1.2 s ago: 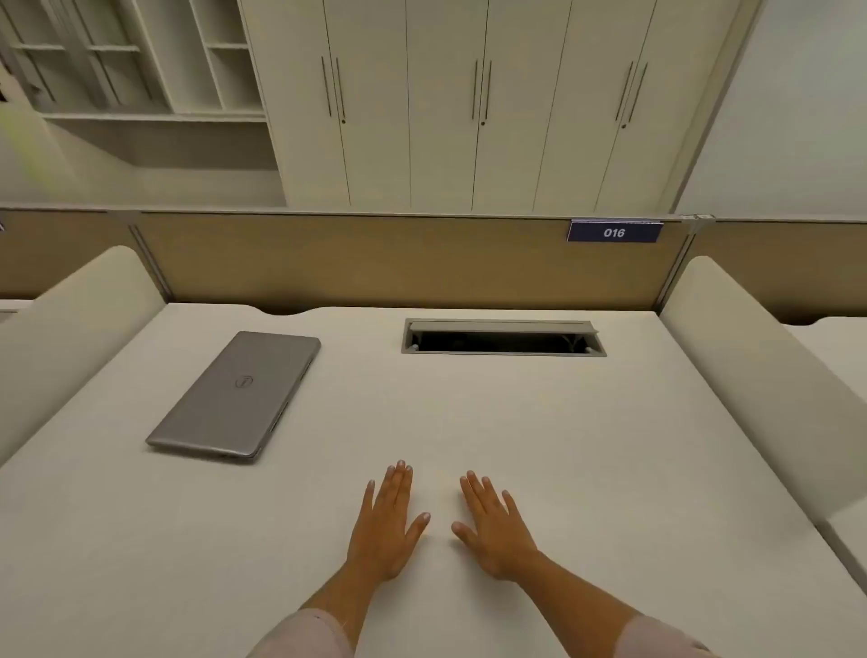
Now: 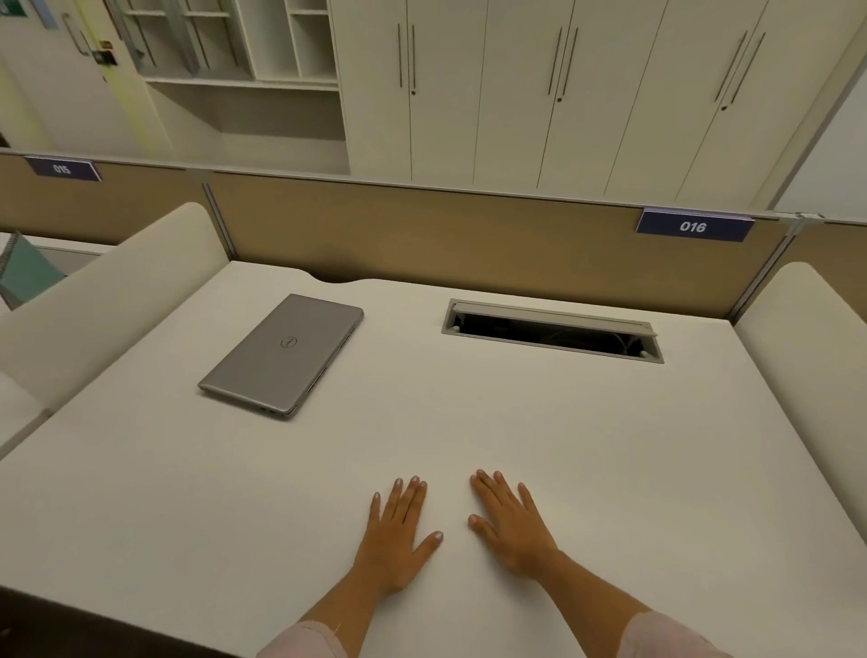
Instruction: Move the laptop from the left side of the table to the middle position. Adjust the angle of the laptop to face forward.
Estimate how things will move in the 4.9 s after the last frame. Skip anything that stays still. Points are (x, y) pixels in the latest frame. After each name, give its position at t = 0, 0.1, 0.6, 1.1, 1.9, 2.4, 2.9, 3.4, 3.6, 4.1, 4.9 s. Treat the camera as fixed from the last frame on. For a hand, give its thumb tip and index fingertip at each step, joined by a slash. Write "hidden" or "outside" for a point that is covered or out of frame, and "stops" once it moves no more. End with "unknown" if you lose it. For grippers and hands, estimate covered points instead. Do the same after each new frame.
silver Dell laptop: (289, 345) (289, 345) (289, 345) (289, 345) (287, 341) (288, 346) (322, 366) (394, 390) (425, 408) (460, 432) (478, 447)
left hand: (431, 533)/(413, 490) (422, 525)/(403, 481) (331, 433)/(297, 413) (276, 367)/(243, 353) (256, 352)/(221, 350) (253, 347)/(212, 368) (284, 368)/(258, 368) (357, 389)/(328, 383) (386, 404)/(358, 392) (420, 433)/(386, 417) (438, 458)/(396, 444)
right hand: (477, 513)/(476, 472) (465, 493)/(464, 459) (377, 419)/(381, 398) (348, 362)/(357, 341) (325, 330)/(359, 309) (332, 327)/(359, 319) (386, 346)/(402, 347) (465, 390)/(478, 386) (496, 415)/(511, 413) (536, 418)/(554, 431) (528, 426)/(552, 427)

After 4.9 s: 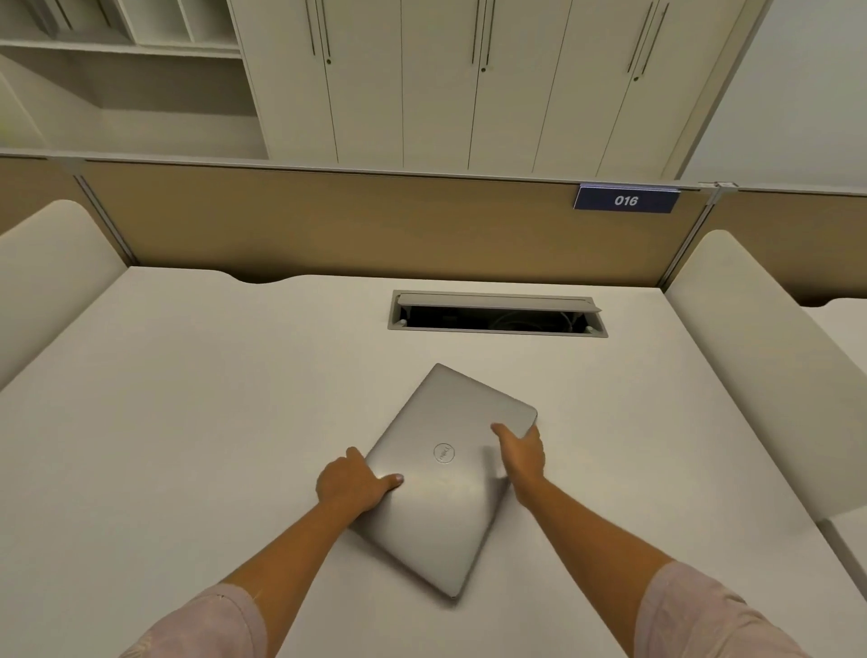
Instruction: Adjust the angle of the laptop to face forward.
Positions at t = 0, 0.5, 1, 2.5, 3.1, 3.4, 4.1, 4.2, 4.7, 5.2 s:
silver Dell laptop: (443, 453) (481, 458) (483, 459) (461, 444) (456, 445) (432, 442) (424, 439) stops
left hand: (401, 472)/(353, 462) (458, 505)/(411, 514) (469, 422)/(451, 382) (402, 423)/(370, 411) (391, 412)/(358, 400) (355, 420)/(323, 431) (396, 501)/(399, 451) (395, 509)/(401, 454) (384, 496)/(394, 447) (393, 497)/(397, 468)
right hand: (492, 424)/(514, 420) (504, 446)/(527, 418) (522, 520)/(540, 455) (576, 479)/(577, 465) (527, 491)/(535, 498) (510, 470)/(529, 471) (466, 499)/(472, 462) (461, 509)/(458, 470) (468, 492)/(460, 466) (469, 505)/(454, 468)

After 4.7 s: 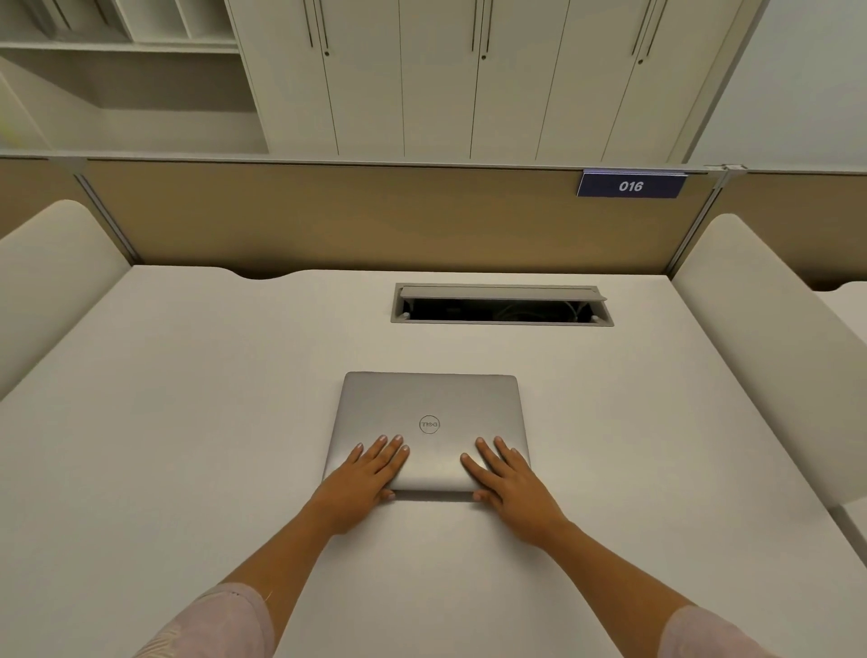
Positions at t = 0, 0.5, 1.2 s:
left hand: (390, 488)/(399, 439) (399, 489)/(403, 460) (418, 562)/(407, 520)
right hand: (473, 483)/(465, 458) (475, 496)/(460, 460) (468, 571)/(462, 530)

